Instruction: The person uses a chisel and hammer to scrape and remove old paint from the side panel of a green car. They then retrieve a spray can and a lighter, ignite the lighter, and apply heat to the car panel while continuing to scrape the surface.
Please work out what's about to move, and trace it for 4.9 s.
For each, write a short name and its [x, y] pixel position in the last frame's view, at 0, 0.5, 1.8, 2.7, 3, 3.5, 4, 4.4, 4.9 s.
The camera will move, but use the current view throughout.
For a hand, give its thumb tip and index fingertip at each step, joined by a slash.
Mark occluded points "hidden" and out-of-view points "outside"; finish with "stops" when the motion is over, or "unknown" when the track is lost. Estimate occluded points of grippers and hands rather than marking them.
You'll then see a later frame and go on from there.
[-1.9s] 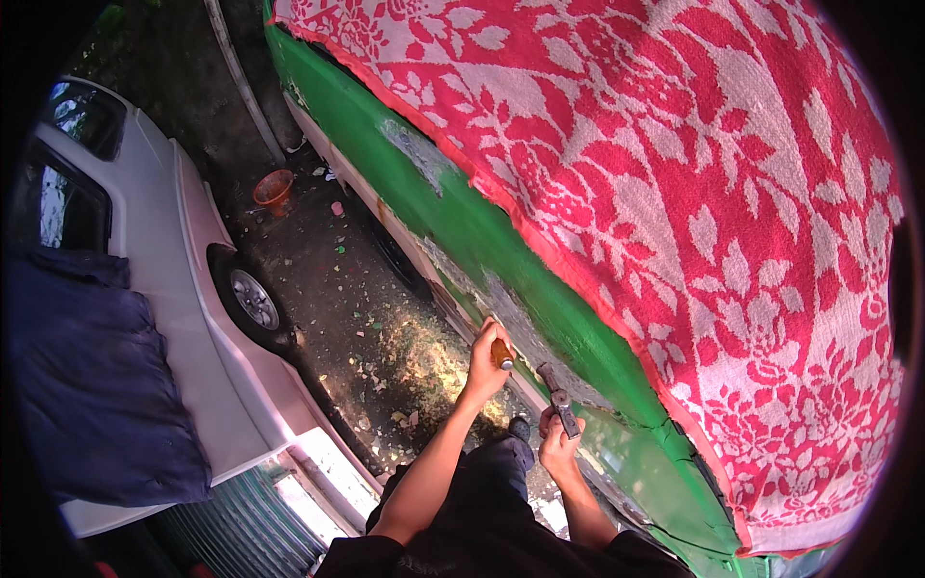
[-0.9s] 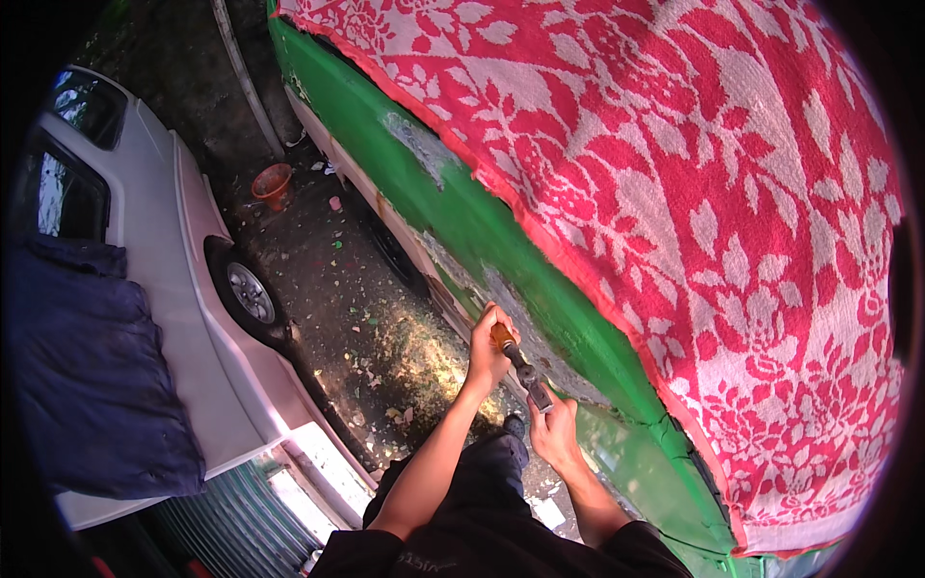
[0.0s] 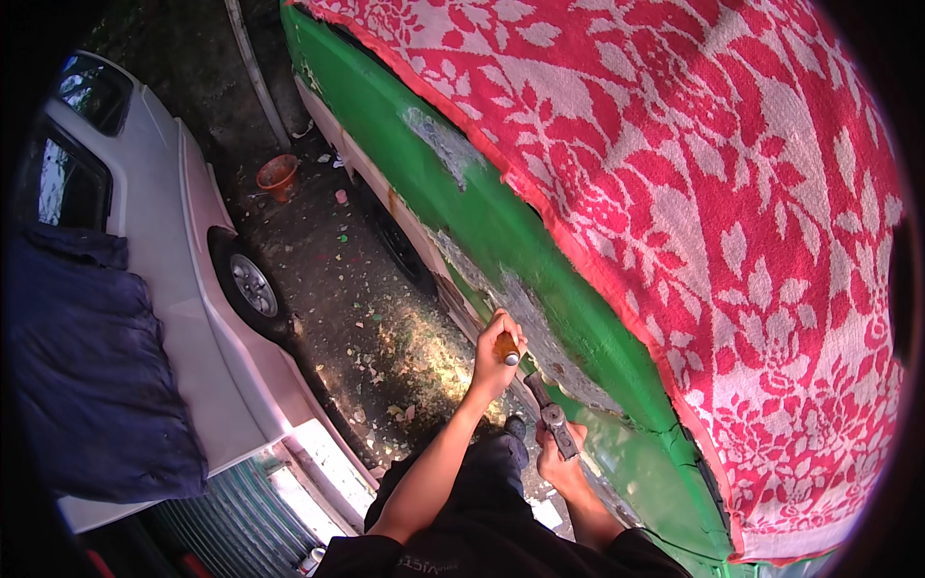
amber-handled chisel: [504, 344] [507, 339] [521, 351] [518, 349] [523, 348] [527, 350] stops
metal hammer: [552, 416] [545, 391] [562, 411] [549, 402] [554, 407] [568, 415] [570, 416] [558, 406] [552, 408]
left hand: [527, 344]/[513, 341] [528, 337]/[515, 337] [538, 351]/[527, 347] stops
right hand: [540, 432]/[537, 430] [541, 414]/[536, 414] [554, 423]/[546, 433] [544, 415]/[542, 426] [545, 422]/[547, 426] [558, 426]/[548, 433] [562, 429]/[552, 436] [553, 422]/[549, 427] [545, 417]/[543, 427]

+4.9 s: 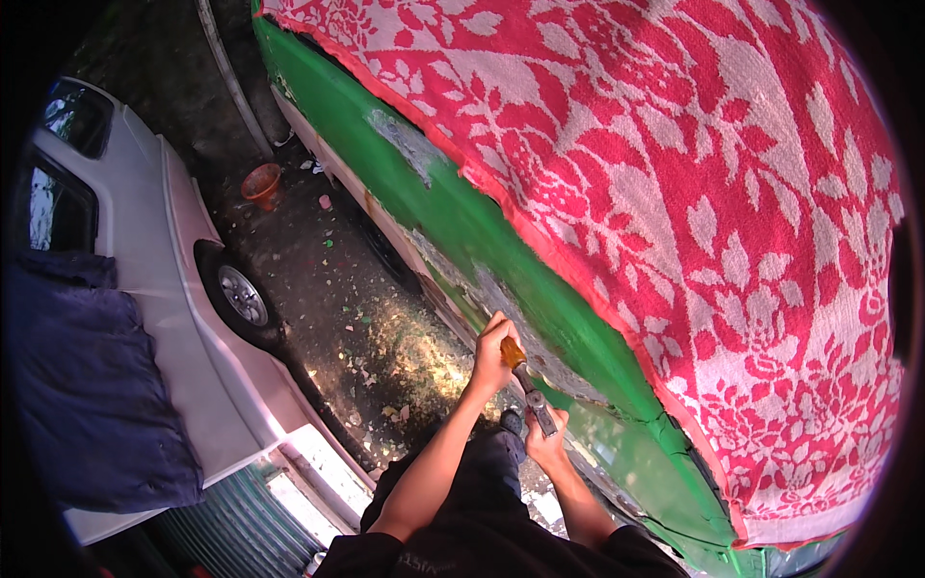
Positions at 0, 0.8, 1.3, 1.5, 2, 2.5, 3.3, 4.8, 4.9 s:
amber-handled chisel: [509, 348] [508, 345] [509, 345] [506, 346] [502, 340] [504, 347] [502, 350] [491, 338] [491, 338]
metal hammer: [536, 402] [541, 398] [545, 395] [565, 424] [553, 407] [555, 390] [542, 395] [548, 414] [524, 389]
left hand: [521, 347]/[511, 345] [522, 345]/[512, 342] [520, 340]/[512, 340] [520, 340]/[511, 340] [515, 337]/[507, 337] [516, 342]/[507, 342] [513, 347]/[506, 347] [509, 335]/[497, 332] [509, 334]/[496, 332]
right hand: [530, 411]/[529, 422] [537, 414]/[531, 420] [540, 408]/[533, 417] [539, 414]/[534, 420] [541, 414]/[535, 423] [549, 409]/[543, 410] [537, 418]/[536, 402] [534, 420]/[536, 414] [529, 416]/[530, 407]

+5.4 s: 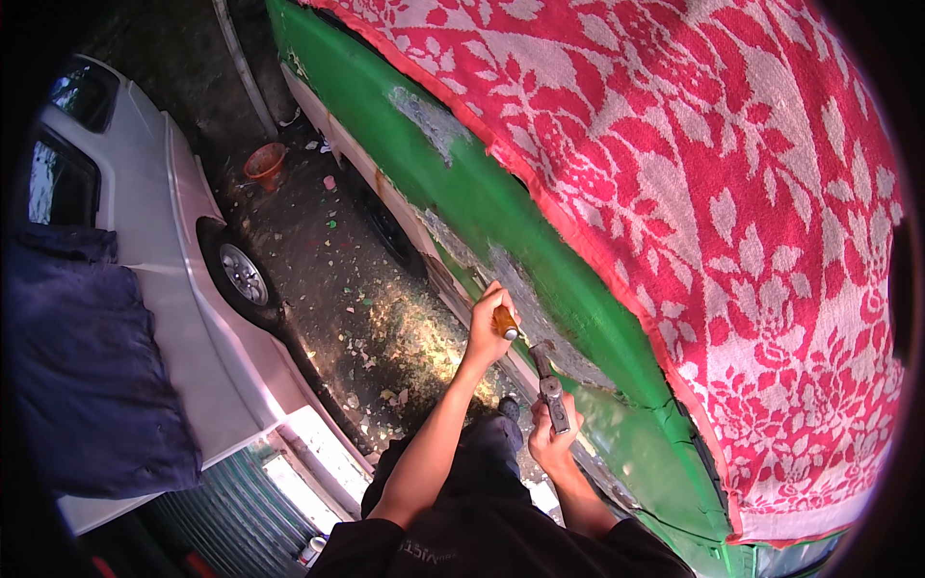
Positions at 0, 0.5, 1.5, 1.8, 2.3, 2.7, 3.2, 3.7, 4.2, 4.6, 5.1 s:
metal hammer: [551, 390] [553, 387] [547, 401] [541, 395] [548, 399] [530, 377] [532, 372] [547, 380] [545, 381] [546, 381] [526, 400]

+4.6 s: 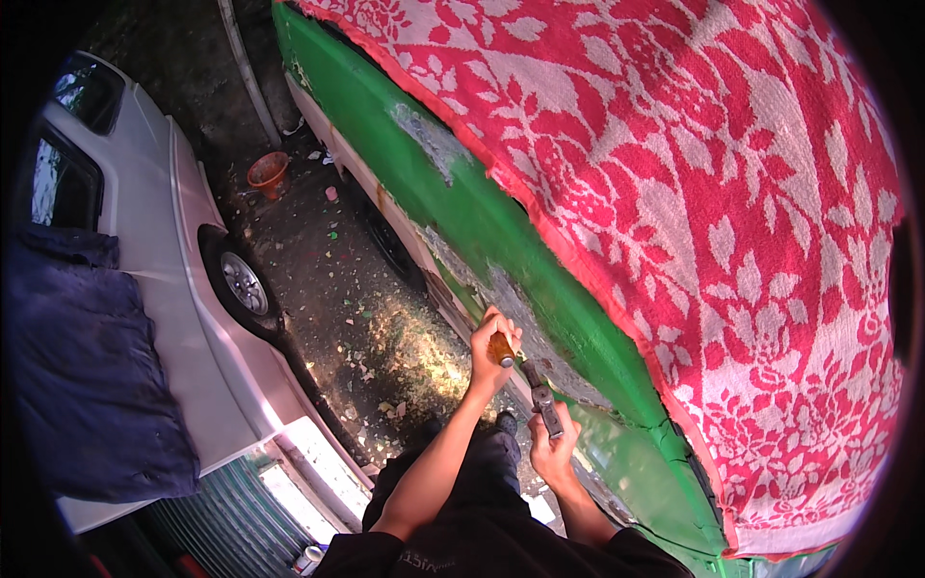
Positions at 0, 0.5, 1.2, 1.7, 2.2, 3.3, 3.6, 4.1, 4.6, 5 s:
amber-handled chisel: [497, 344] [495, 342] [497, 340] [506, 337] stops
metal hammer: [542, 399] [521, 418] [528, 412] [537, 402] [549, 398] [572, 394] [555, 379] [563, 401] [574, 415] [547, 391]
left hand: [520, 335]/[505, 343] [521, 332]/[503, 344] [522, 332]/[505, 338] [525, 332]/[511, 335] [529, 331]/[517, 335] [528, 321]/[519, 328] [526, 322]/[520, 330] stops
right hand: [538, 415]/[536, 412] [519, 419]/[520, 408] [520, 415]/[523, 405] [531, 416]/[532, 398] [540, 412]/[540, 403] [551, 400]/[551, 400] [551, 402]/[551, 404] [545, 411]/[547, 413] [554, 411]/[550, 417] [543, 405]/[543, 408]

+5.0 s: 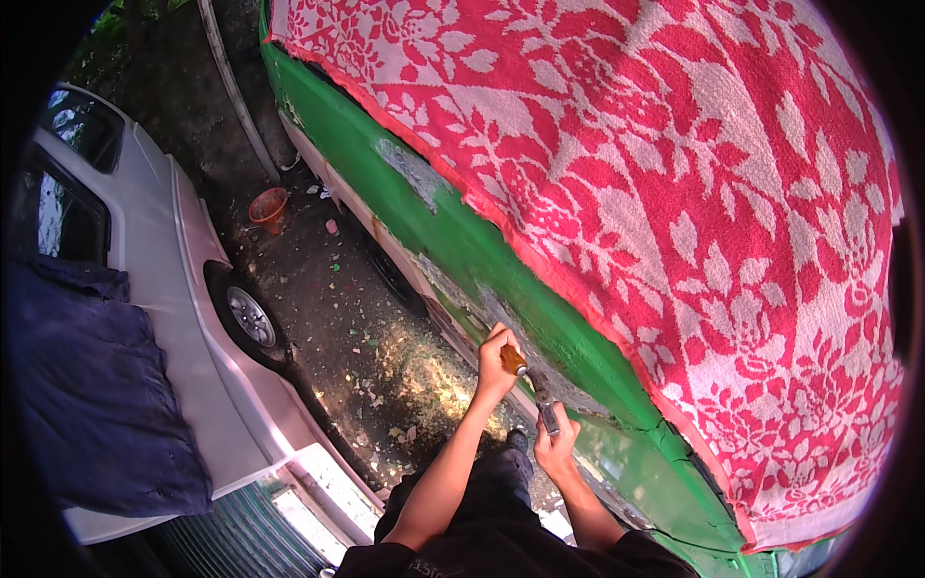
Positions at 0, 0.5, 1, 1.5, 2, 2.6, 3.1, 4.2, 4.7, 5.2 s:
left hand: [525, 352]/[513, 351] [523, 352]/[511, 352] [525, 353]/[514, 352] [521, 354]/[511, 354] [521, 363]/[513, 364] [519, 361]/[509, 361] [517, 359]/[506, 359] [516, 362]/[503, 367] [524, 364]/[513, 364] [523, 359]/[514, 361]

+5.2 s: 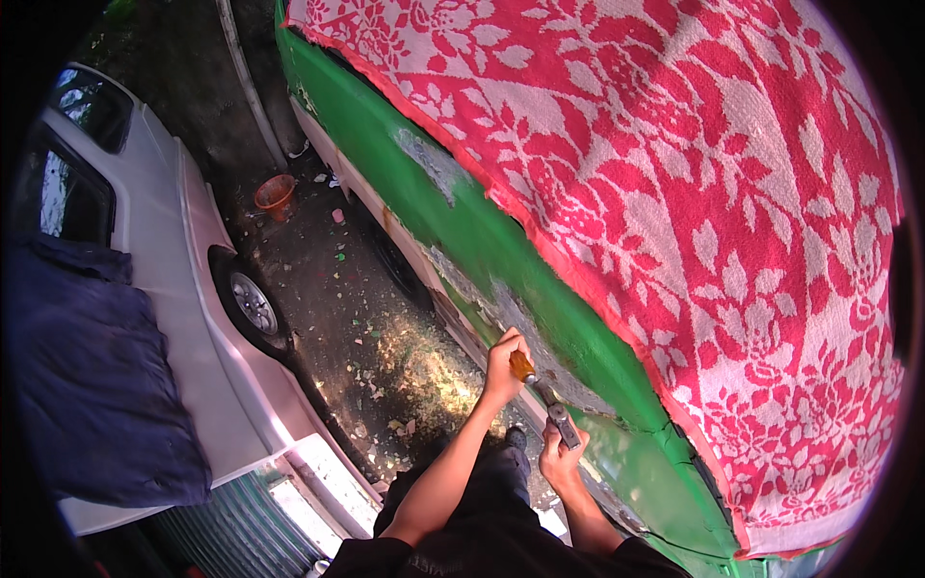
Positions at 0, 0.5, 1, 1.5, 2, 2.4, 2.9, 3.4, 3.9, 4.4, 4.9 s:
amber-handled chisel: [519, 361] [515, 357] [519, 359] [488, 353] [439, 396] [389, 438] [342, 479] [312, 533] outside outside outside
metal hammer: [556, 413] [539, 407] [559, 415] [560, 411] [537, 383] [490, 372] [402, 379] [326, 445] [302, 503] [305, 519] [306, 522]
left hand: [530, 356]/[521, 357] [530, 351]/[515, 352] [533, 355]/[523, 357] [508, 355]/[498, 356] [452, 394]/[446, 393] [402, 423]/[393, 429] [348, 462]/[347, 466] [309, 518]/[310, 518] [337, 569]/[331, 576] outside outside
right hand: [547, 425]/[546, 427] [538, 414]/[538, 422] [547, 422]/[542, 424] [550, 418]/[547, 417] [535, 383]/[524, 394] [492, 373]/[487, 382] [400, 385]/[397, 391] [325, 449]/[326, 455] [312, 503]/[297, 503] [323, 522]/[305, 520] [312, 519]/[299, 521]

